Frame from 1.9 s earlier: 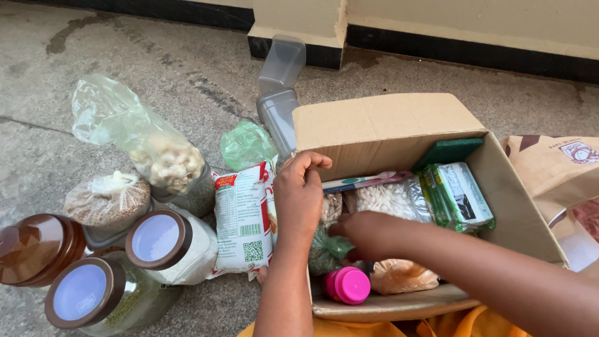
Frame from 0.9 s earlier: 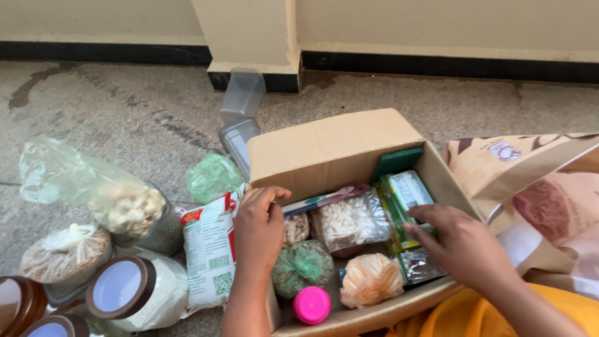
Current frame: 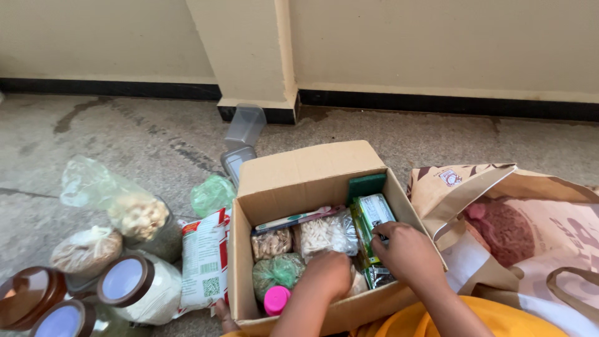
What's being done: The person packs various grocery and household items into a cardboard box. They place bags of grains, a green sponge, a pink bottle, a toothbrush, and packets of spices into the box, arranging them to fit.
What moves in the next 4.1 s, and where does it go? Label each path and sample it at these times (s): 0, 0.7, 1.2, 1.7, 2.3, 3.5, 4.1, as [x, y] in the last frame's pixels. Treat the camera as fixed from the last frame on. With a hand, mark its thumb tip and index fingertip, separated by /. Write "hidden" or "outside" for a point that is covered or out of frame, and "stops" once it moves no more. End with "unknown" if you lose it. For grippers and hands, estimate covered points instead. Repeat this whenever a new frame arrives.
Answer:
left hand: [342, 276]/[341, 274] [347, 244]/[347, 243] [346, 262]/[350, 239] [341, 262]/[338, 226] [329, 234]/[329, 227] [427, 255]/[418, 231] [445, 244]/[430, 230]
right hand: [375, 240]/[379, 235] [377, 245]/[380, 240] [375, 244]/[378, 240] [375, 244]/[376, 241] [420, 215]/[411, 214] [444, 248]/[444, 226] [423, 231]/[434, 212]

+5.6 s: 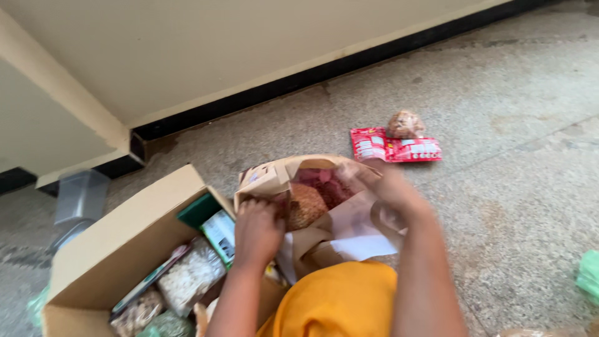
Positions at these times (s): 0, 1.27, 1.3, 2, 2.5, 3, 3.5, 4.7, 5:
knotted clear bag of mixed nuts: [405, 124] [396, 116] [397, 115] [380, 123] [208, 196] [161, 268] [158, 269] [159, 266] [139, 264]
beige and brown tote bag: [318, 211] [307, 208] [309, 208] [337, 202] [323, 207] stops
left hand: [279, 217]/[276, 212] [374, 189]/[360, 163] [374, 189]/[360, 163] [390, 197]/[371, 184] [202, 277]/[208, 267] [138, 264]/[131, 252] [141, 269]/[138, 264] [145, 270]/[154, 275] [118, 271]/[130, 264]
right hand: [353, 179]/[356, 165] [384, 119]/[393, 95] [384, 118]/[390, 99] [393, 117]/[401, 104] [215, 184]/[224, 163] [171, 260]/[161, 237] [166, 262]/[158, 241] [166, 261]/[157, 239] [164, 266]/[150, 236]

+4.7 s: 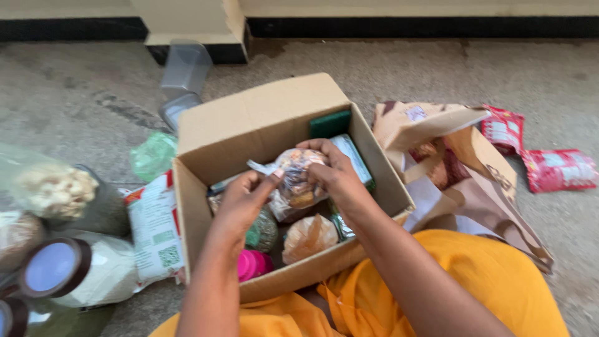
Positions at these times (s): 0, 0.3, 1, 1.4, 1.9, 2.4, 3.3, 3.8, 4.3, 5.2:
knotted clear bag of mixed nuts: [299, 176] [296, 165] [301, 197] [302, 205] [281, 185] [219, 171] [235, 178] [239, 185] [246, 185] [245, 187]
packaged toothbrush: [223, 185] [223, 185] [223, 185] [223, 185] [249, 178] [276, 171] [276, 169] [299, 163] [309, 163] [305, 161]
left hand: [278, 174]/[277, 182] [269, 164]/[274, 162] [289, 182]/[288, 172] [297, 192]/[304, 181] [255, 180]/[265, 163] [181, 152]/[187, 152] [202, 157]/[209, 160] [213, 164]/[216, 163] [219, 175]/[222, 162] [241, 197]/[239, 174]
right hand: [310, 173]/[300, 148] [315, 177]/[301, 143] [296, 178]/[295, 169] [299, 178]/[299, 173] [299, 170]/[298, 163] [282, 169]/[284, 162] [289, 174]/[292, 172] [321, 167]/[326, 160] [332, 184]/[323, 161] [326, 180]/[320, 157]

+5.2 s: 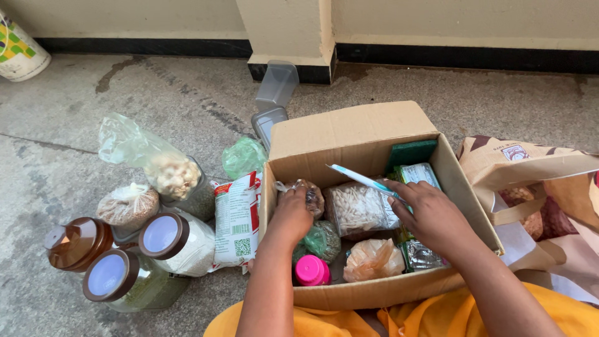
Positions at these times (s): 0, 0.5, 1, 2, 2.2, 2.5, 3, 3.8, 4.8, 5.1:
packaged toothbrush: [370, 183] [371, 182] [374, 198] [353, 251] [352, 252] [357, 245] [354, 250] [368, 244] stops
left hand: [303, 207]/[305, 186] [296, 196]/[305, 179] [302, 199]/[309, 189] [317, 231]/[332, 232] [324, 242]/[339, 246] [323, 249]/[342, 245] [332, 245]/[334, 240] [390, 228]/[408, 214] outside outside
right hand: [393, 204]/[388, 181] [391, 203]/[388, 179] [391, 213]/[387, 188] [388, 240]/[380, 230] [392, 246]/[386, 243] [395, 241]/[380, 236] [395, 244]/[378, 237] outside outside outside

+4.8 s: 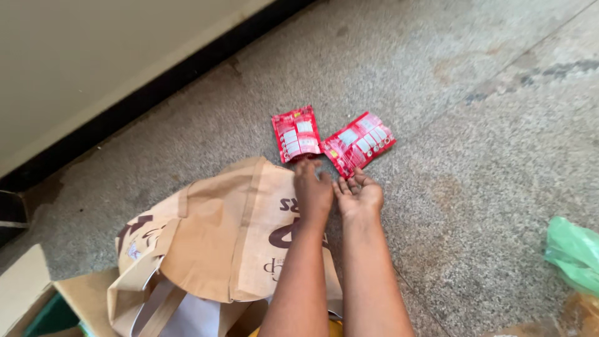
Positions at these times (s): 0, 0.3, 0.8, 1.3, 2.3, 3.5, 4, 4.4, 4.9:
red Suhana sambar masala packet: [297, 134] [297, 134] [294, 134] [277, 131] [288, 138] [253, 173] outside outside outside
red Suhana sambar masala packet: [358, 143] [358, 143] [350, 144] [360, 142] [361, 149] [319, 167] hidden outside outside
left hand: [321, 172]/[317, 164] [303, 163]/[294, 145] [296, 162]/[292, 152] [283, 149]/[287, 152] [281, 144]/[279, 143] [221, 232]/[229, 196] outside outside outside
right hand: [359, 174]/[356, 169] [350, 172]/[345, 171] [348, 171]/[347, 162] [364, 169]/[361, 163] [367, 173]/[369, 166] [322, 136]/[322, 123] outside outside outside

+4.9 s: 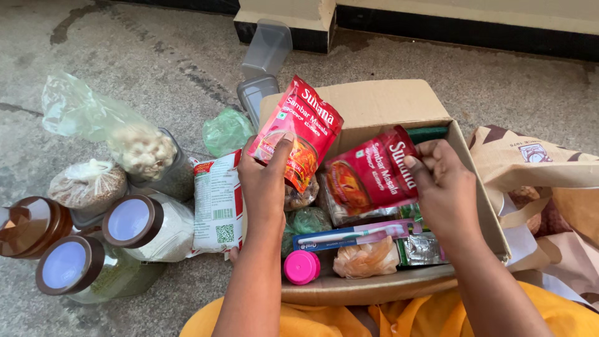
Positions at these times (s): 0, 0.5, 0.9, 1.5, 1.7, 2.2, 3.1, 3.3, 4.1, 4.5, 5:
clear packet of white seeds: [348, 212] [348, 212] [348, 212] [348, 212] [348, 212] [348, 212] [343, 193] [346, 195] [408, 250] [408, 244] [411, 249]
red Suhana sambar masala packet: [297, 133] [298, 131] [312, 129] [342, 149] [363, 173] [320, 138] [295, 142] [297, 145] [306, 154] [321, 163] [346, 198]
red Suhana sambar masala packet: [373, 174] [372, 168] [375, 164] [400, 157] [410, 136] [327, 142] [300, 146] [302, 149] [311, 157] [326, 167] [351, 200]
left hand: [286, 139]/[282, 134] [286, 137]/[280, 130] [290, 141]/[287, 132] [306, 148]/[312, 138] [323, 154]/[328, 147] [278, 137]/[292, 132] [255, 140]/[277, 140] [255, 141]/[273, 139] [268, 145]/[281, 143] [282, 149]/[293, 147] [321, 170]/[324, 171]
right hand: [409, 159]/[410, 158] [400, 158]/[404, 157] [404, 154]/[408, 155] [425, 145]/[421, 141] [425, 147]/[419, 140] [404, 153]/[395, 149] [374, 198]/[348, 174] [375, 193]/[363, 174] [438, 249]/[428, 246] [436, 248]/[411, 210] [402, 183]/[383, 182]

